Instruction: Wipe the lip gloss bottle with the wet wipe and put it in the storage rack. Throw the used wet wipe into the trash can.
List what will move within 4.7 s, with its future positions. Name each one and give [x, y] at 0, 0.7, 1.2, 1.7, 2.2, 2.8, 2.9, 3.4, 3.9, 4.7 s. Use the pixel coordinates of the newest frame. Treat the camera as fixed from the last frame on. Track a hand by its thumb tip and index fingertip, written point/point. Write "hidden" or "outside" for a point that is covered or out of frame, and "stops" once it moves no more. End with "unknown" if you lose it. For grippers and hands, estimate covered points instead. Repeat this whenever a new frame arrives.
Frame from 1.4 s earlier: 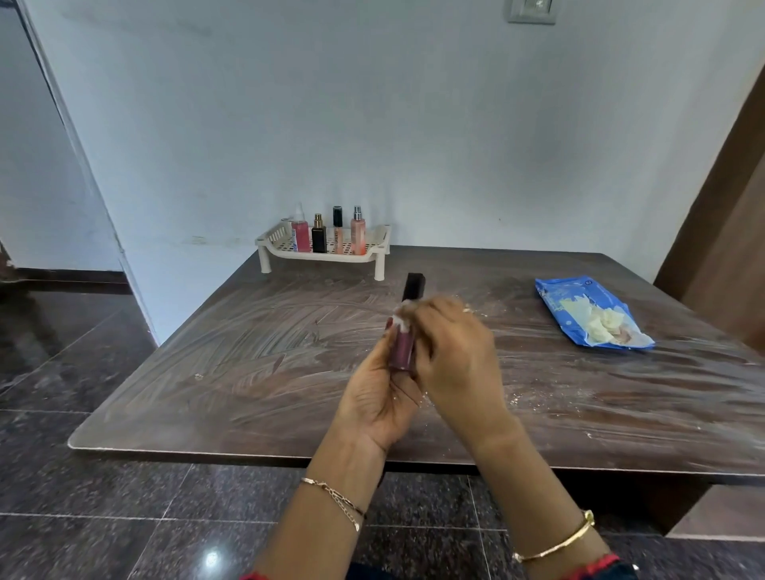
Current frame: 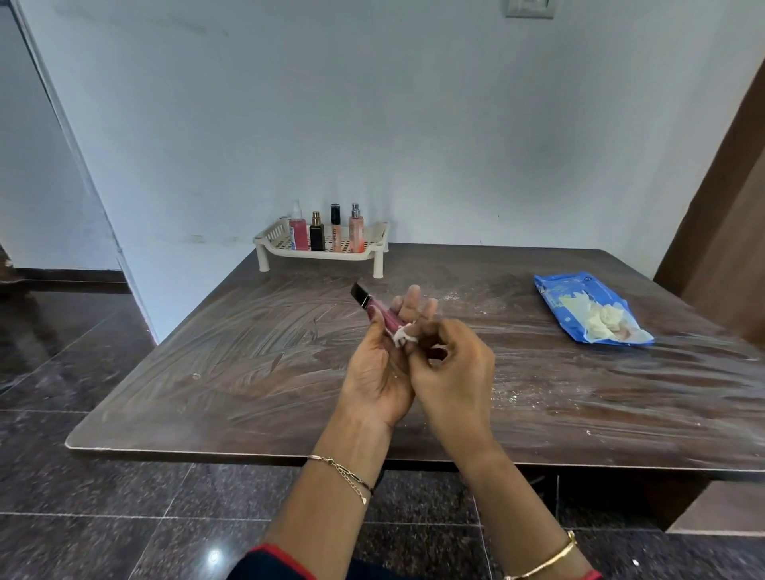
mauve lip gloss bottle with black cap: [381, 313] [366, 294] [351, 287] [269, 236] [261, 212] [278, 228] [279, 228] [281, 227] [278, 227] [274, 217]
crumpled white wet wipe: [404, 336] [410, 321] [406, 302] [342, 270] [336, 258] [324, 261] [323, 260] [321, 258] [318, 261] [323, 246]
left hand: [384, 307]/[411, 300] [392, 297]/[401, 299] [374, 294]/[384, 292] [291, 246]/[285, 247] [283, 220]/[267, 222] [290, 231]/[272, 238] [290, 231]/[273, 239] [286, 230]/[273, 239] [283, 233]/[271, 243] [294, 216]/[277, 216]
right hand: [403, 341]/[410, 332] [407, 325]/[409, 323] [404, 307]/[404, 306] [344, 276]/[342, 260] [336, 248]/[334, 250] [324, 253]/[321, 252] [323, 252]/[322, 249] [323, 253]/[318, 249] [318, 252]/[315, 250] [319, 239]/[321, 234]

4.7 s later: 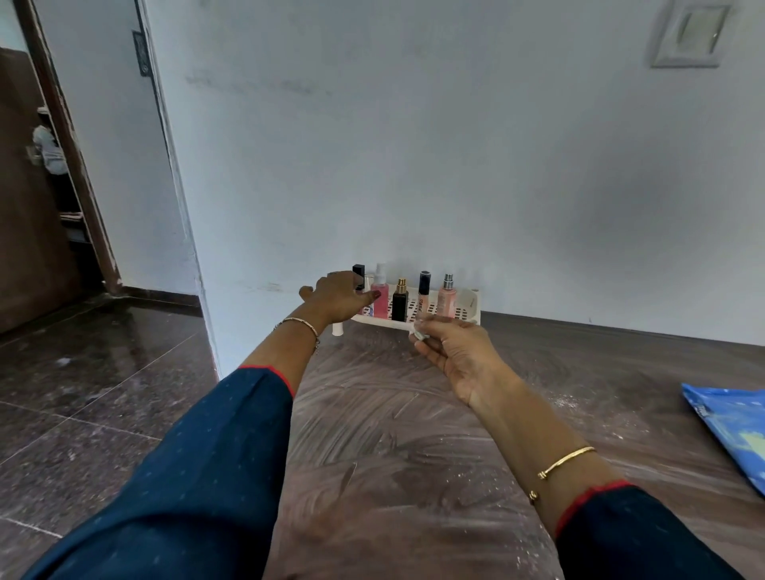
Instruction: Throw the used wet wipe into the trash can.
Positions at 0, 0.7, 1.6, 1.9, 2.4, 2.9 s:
mauve lip gloss bottle with black cap: [359, 285] [359, 301] [359, 301] hidden hidden hidden
crumpled white wet wipe: [417, 334] [510, 373] outside hidden outside outside
left hand: [381, 287]/[361, 282] [512, 351]/[509, 351] outside unknown
right hand: [413, 326]/[415, 318] [516, 368]/[524, 369] outside unknown

